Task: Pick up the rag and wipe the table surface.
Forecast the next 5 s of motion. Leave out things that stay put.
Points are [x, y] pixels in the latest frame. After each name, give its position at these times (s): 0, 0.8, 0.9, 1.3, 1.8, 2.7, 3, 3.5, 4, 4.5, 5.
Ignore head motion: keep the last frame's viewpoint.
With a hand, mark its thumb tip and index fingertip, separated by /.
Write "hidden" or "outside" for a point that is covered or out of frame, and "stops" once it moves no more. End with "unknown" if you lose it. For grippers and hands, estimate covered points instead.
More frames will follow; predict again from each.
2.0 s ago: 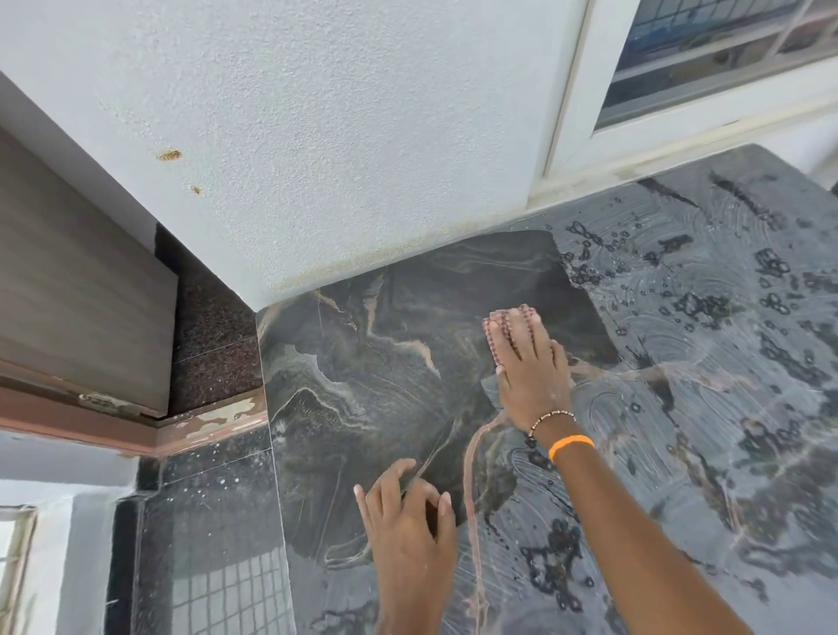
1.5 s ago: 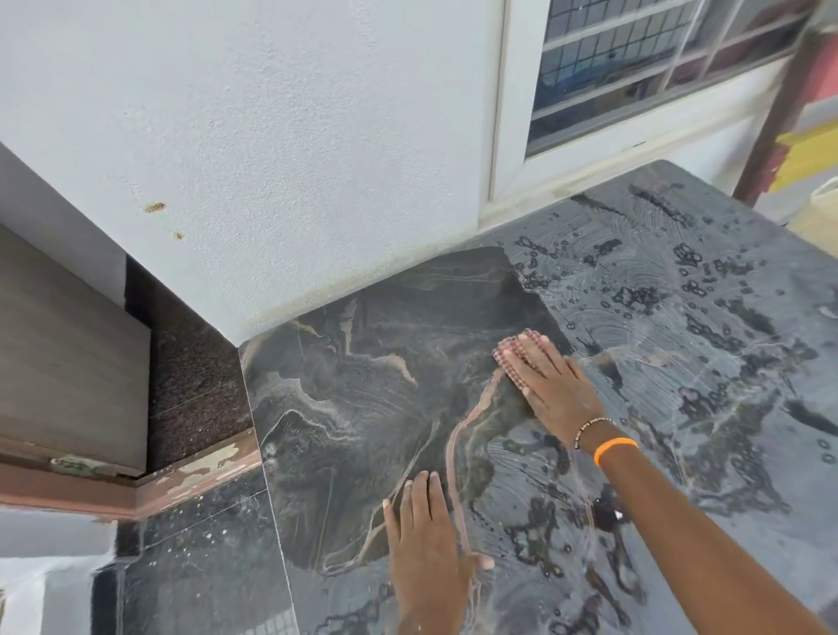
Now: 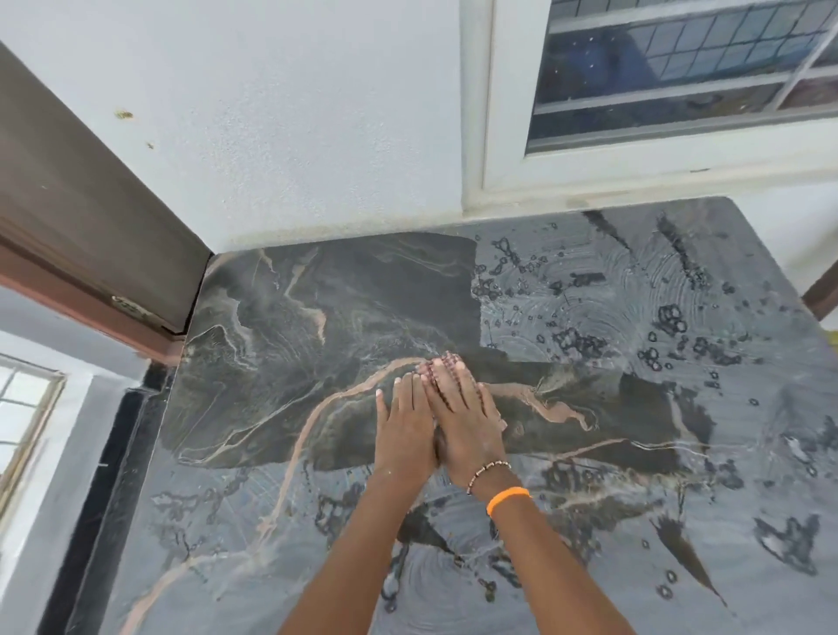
red and white checkered rag: [441, 374] [512, 310] [448, 311] [596, 287] [436, 282] [408, 241] [500, 228] [538, 254] [646, 316] [520, 360] [753, 394]
left hand: [433, 417]/[416, 364] [487, 418]/[444, 348] [490, 416]/[444, 352] [526, 460]/[505, 383] [532, 457]/[503, 381] [503, 407]/[493, 426] [511, 376]/[480, 423] [527, 434]/[483, 358] [537, 474]/[500, 385] [541, 477]/[493, 383] [673, 480]/[624, 378]
right hand: [439, 416]/[428, 369] [503, 339]/[501, 295] [457, 340]/[437, 301] [591, 311]/[591, 273] [445, 309]/[425, 274] [411, 267]/[396, 230] [498, 255]/[493, 214] [527, 281]/[527, 239] [640, 347]/[646, 303] [527, 401]/[508, 352] [756, 433]/[754, 383]

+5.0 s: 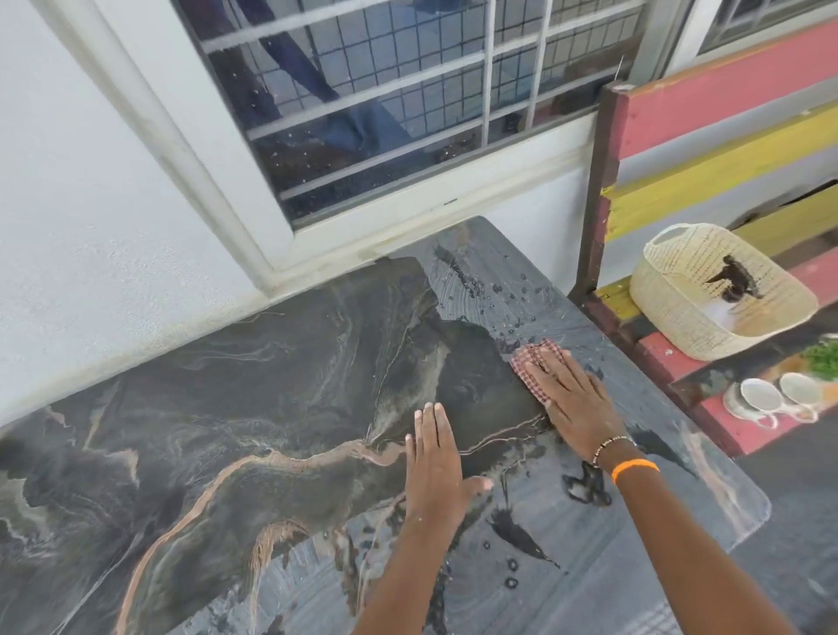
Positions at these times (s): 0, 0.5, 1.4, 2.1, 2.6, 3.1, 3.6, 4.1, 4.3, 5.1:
red and white checkered rag: [538, 367] [469, 367] [420, 326] [439, 308] [508, 245] [367, 270] [481, 215] [543, 261] [547, 271] [497, 221]
left hand: [497, 470]/[433, 396] [512, 454]/[439, 392] [502, 419]/[436, 375] [503, 387]/[441, 354] [489, 373]/[419, 334] [484, 381]/[416, 339] [482, 378]/[442, 329] [485, 373]/[448, 329] [503, 364]/[462, 328] [519, 387]/[469, 332]
right hand: [552, 397]/[535, 358] [485, 411]/[457, 370] [437, 351]/[408, 335] [452, 339]/[425, 311] [505, 273]/[496, 244] [373, 296]/[353, 277] [476, 238]/[467, 216] [538, 290]/[529, 259] [536, 301]/[530, 268] [489, 247]/[479, 223]

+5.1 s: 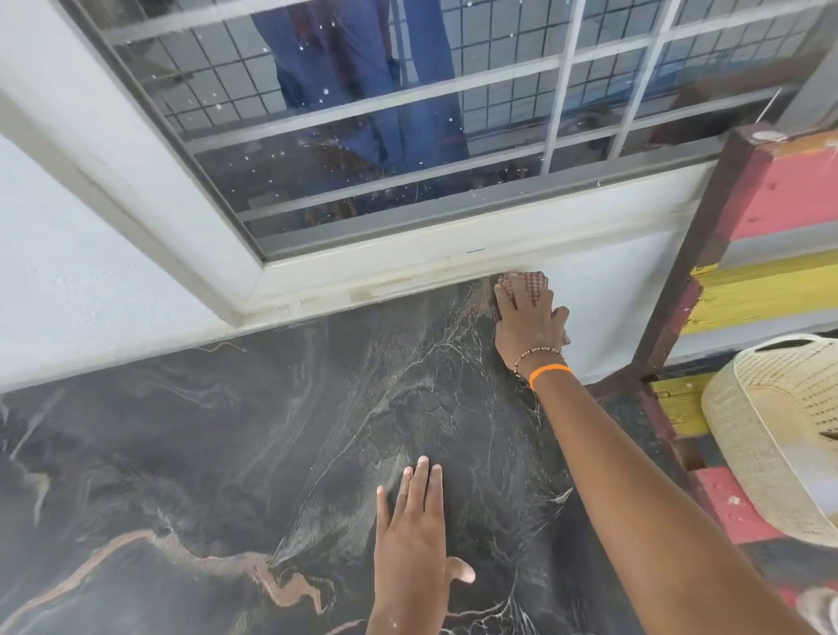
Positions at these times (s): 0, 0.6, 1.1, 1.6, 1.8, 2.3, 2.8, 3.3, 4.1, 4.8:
red and white checkered rag: [522, 291] [571, 427] [266, 553] [623, 579] [523, 607] [324, 594] outside [243, 553] [126, 533] outside
left hand: [473, 553]/[431, 450] [446, 617]/[368, 513] outside outside outside outside outside outside outside outside
right hand: [503, 323]/[500, 286] [544, 466]/[563, 410] [293, 605]/[249, 557] [599, 634]/[615, 564] outside/[509, 583] outside/[314, 590] outside [257, 599]/[242, 543] [149, 566]/[121, 531] outside

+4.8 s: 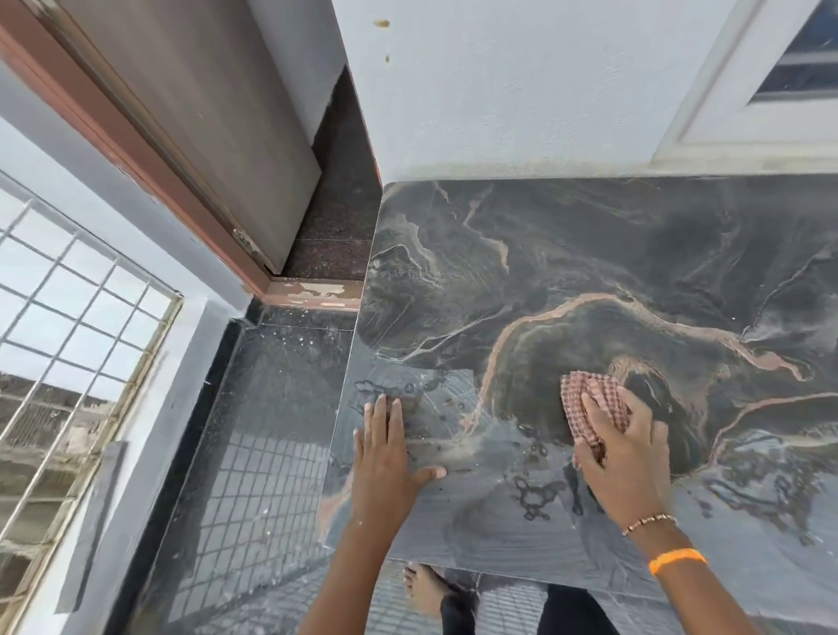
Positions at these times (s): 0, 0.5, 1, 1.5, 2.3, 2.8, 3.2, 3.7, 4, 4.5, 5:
red and white checkered rag: [592, 403] [427, 330] [372, 402] [474, 392] [518, 422] [306, 511] [438, 516] [563, 507] [371, 532] [715, 526] [526, 505]
left hand: [445, 459]/[391, 392] [404, 481]/[358, 410] [372, 545]/[315, 451] [364, 541]/[315, 447] [356, 557]/[313, 502] [330, 614]/[305, 558] outside/[322, 565] [368, 621]/[335, 553] outside/[354, 569] outside/[499, 584] outside/[501, 583]
right hand: [583, 450]/[588, 409] [418, 363]/[420, 323] [401, 421]/[361, 400] [447, 431]/[468, 391] [510, 479]/[517, 430] [320, 552]/[294, 514] [472, 576]/[438, 531] [522, 557]/[548, 511] [388, 585]/[365, 536] [720, 577]/[713, 526] [517, 561]/[501, 498]

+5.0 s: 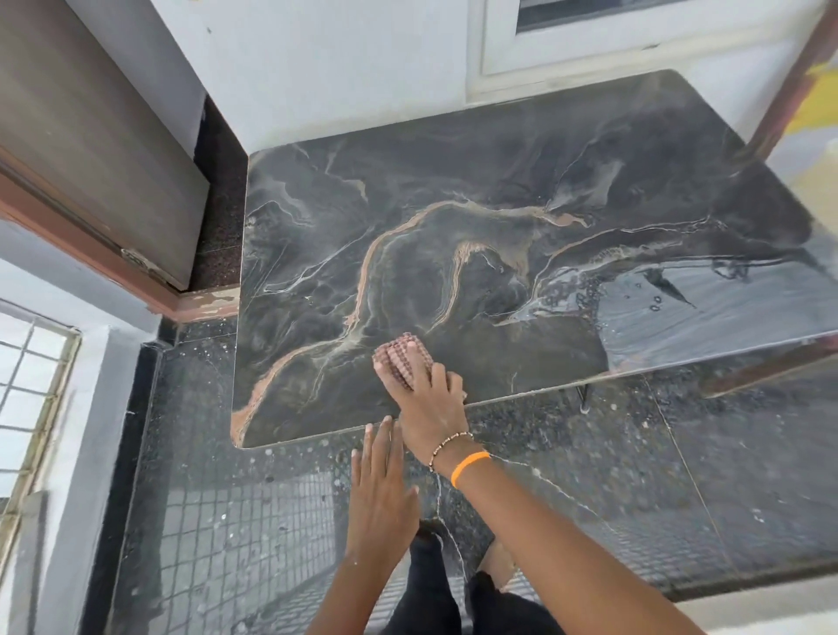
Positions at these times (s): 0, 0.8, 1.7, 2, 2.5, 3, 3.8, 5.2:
red and white checkered rag: [403, 360] [617, 315] [506, 388] [650, 343] [592, 348] [744, 314] [716, 253] [828, 228]
left hand: [407, 478]/[390, 417] [468, 457]/[455, 405] [479, 453]/[488, 430] [527, 444]/[541, 405] [530, 419]/[537, 364] [623, 389]/[657, 347] [654, 369]/[649, 350] [747, 375]/[769, 351]
right hand: [406, 406]/[381, 359] [590, 348]/[601, 306] [551, 392]/[495, 395] [693, 370]/[637, 346] [587, 393]/[575, 348] [756, 354]/[726, 314] [735, 286]/[704, 253] outside/[815, 229]

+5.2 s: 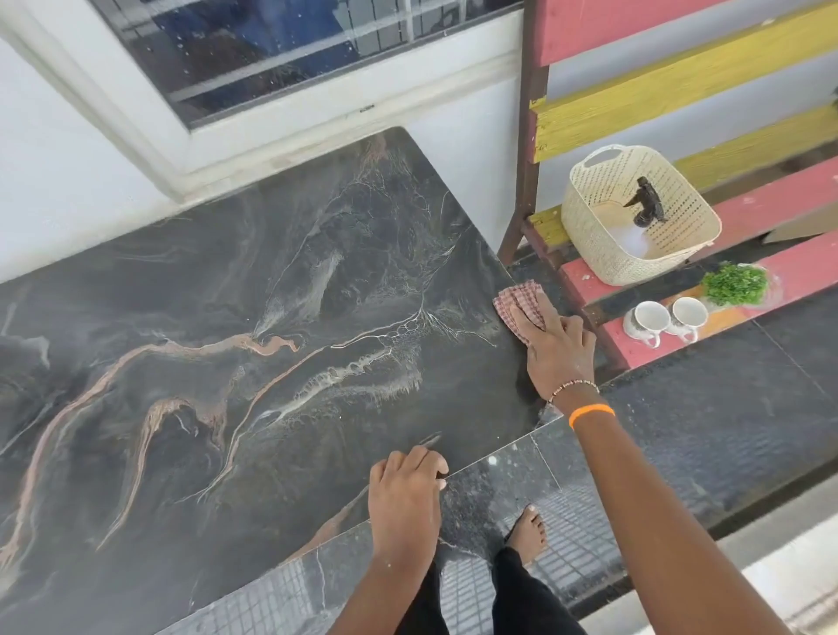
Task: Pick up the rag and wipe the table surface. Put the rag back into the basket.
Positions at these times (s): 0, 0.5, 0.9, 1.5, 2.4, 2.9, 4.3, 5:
red and white checkered rag: [524, 309] [525, 359] [298, 403] [492, 369] [387, 462] [156, 622] [675, 379] [656, 243]
left hand: [446, 513]/[452, 491] [437, 514]/[449, 486] [339, 571]/[352, 542] outside/[352, 569] outside/[316, 610] outside [668, 404]/[644, 387] [630, 207]/[638, 225]
right hand: [538, 345]/[515, 310] [518, 403]/[515, 350] [333, 437]/[280, 415] [536, 392]/[481, 373] [370, 518]/[374, 457] [211, 634]/outside [689, 408]/[696, 344] [665, 240]/[655, 232]

